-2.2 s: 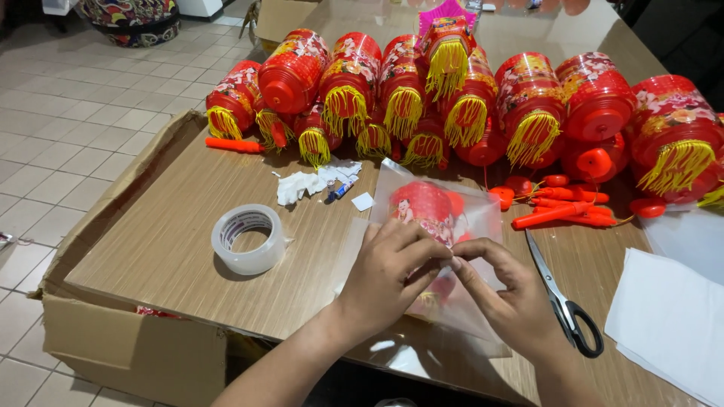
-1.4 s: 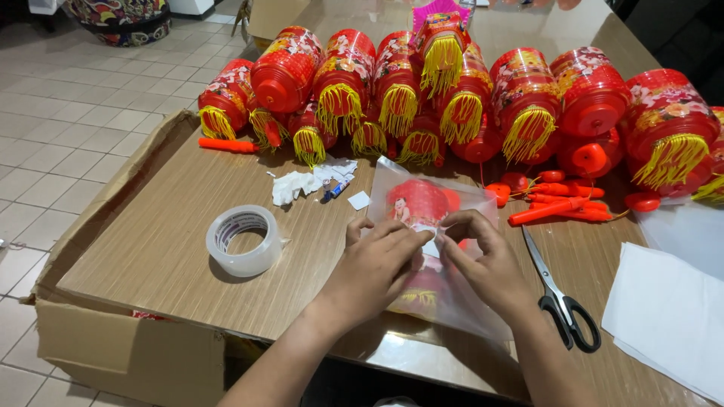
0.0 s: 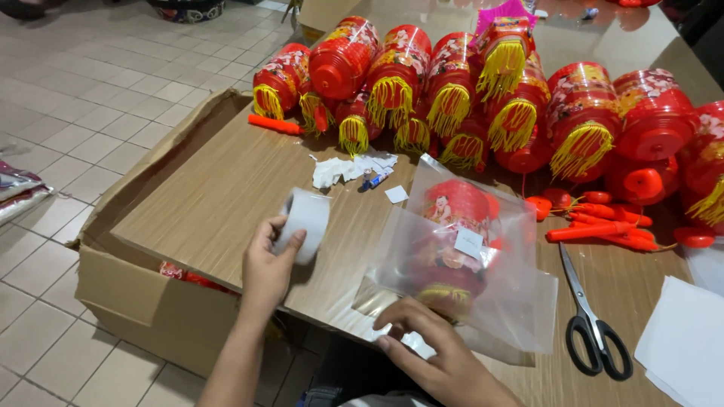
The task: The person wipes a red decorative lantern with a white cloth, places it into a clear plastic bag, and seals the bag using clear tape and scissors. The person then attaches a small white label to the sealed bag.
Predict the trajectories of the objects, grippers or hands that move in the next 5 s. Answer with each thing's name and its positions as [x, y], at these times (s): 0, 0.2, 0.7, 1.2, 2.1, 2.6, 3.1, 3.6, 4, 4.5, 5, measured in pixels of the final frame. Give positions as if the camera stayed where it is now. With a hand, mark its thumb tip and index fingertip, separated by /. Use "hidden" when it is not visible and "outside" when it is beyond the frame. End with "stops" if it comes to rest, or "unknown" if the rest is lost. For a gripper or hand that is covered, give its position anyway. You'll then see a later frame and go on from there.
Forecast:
roll of clear tape: [303, 225] [326, 256] [322, 280] [335, 283] [335, 285] [332, 289] [336, 286] [337, 286] [337, 286] [337, 286] [339, 273]
left hand: [303, 236]/[294, 223] [321, 262]/[315, 253] [323, 254]/[308, 230] [339, 246]/[332, 253] [338, 229]/[332, 247] [333, 222]/[323, 251] [335, 238]/[330, 248] [336, 235]/[335, 240] [334, 226]/[343, 225] [335, 215]/[345, 214] [335, 215]/[348, 218]
right hand: [382, 340]/[376, 334] [348, 322]/[347, 289] [329, 317]/[322, 299] [342, 320]/[332, 292] [343, 324]/[332, 298] [341, 330]/[335, 307] [343, 325]/[335, 294] [343, 324]/[333, 294] [343, 326]/[334, 293] [343, 326]/[334, 293] [374, 344]/[370, 292]

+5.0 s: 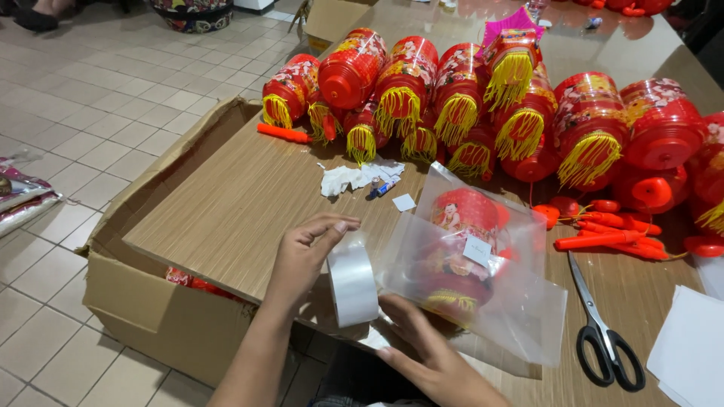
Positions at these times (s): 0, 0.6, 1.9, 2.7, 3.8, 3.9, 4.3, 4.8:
roll of clear tape: [352, 282] [338, 257] [339, 254] [335, 253] [334, 255] [322, 248] [317, 222] [302, 225]
black-handled scissors: [598, 323] [597, 324] [497, 230] [403, 210] [472, 155] [514, 159] [616, 286] [616, 325]
left hand: [345, 223]/[358, 226] [310, 203]/[344, 211] [288, 204]/[341, 203] [280, 186]/[347, 206] [343, 266]/[281, 194] [338, 263]/[273, 183] [337, 235]/[316, 159] [358, 221]/[324, 153]
right hand: [384, 352]/[379, 300] [586, 354]/[597, 345] [508, 277]/[510, 228] [421, 242]/[421, 208] [464, 194]/[477, 162] [502, 199]/[524, 163] [615, 304]/[624, 291] [619, 348]/[632, 339]

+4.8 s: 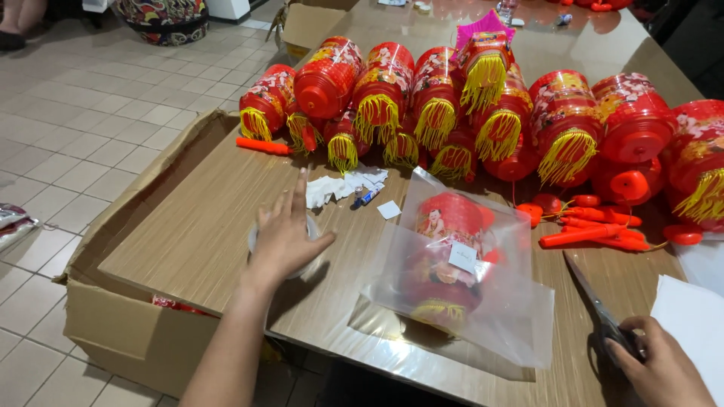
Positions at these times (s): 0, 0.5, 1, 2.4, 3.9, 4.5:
black-handled scissors: [605, 320] [587, 315] stops
left hand: [341, 236]/[303, 169] [304, 255]/[362, 195] outside/[486, 318] [435, 265]/[469, 226] [432, 261]/[458, 222] [440, 266]/[464, 233]
right hand: [610, 344]/[622, 333] [589, 333]/[597, 318] [529, 344]/[518, 296] [471, 263]/[473, 243] [453, 273]/[459, 245] [452, 272]/[463, 224]

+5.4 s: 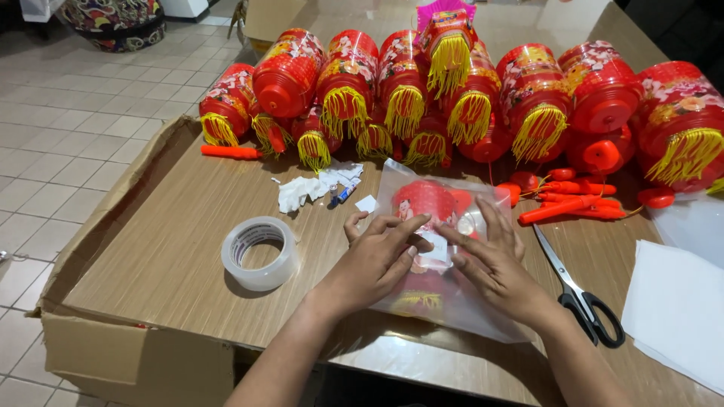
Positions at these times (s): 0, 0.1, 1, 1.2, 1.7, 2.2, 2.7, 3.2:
left hand: [412, 252]/[431, 216] [412, 253]/[430, 217] [414, 254]/[427, 216] [414, 253]/[428, 217] [408, 259]/[418, 218] [364, 281]/[357, 250] [369, 286]/[370, 259] [367, 295]/[373, 263]
right hand: [457, 257]/[436, 228] [460, 259]/[441, 228] [444, 301]/[431, 264] [447, 299]/[433, 266] [503, 284]/[482, 271] [548, 273]/[517, 269] [519, 291]/[518, 272] [507, 285]/[494, 290]

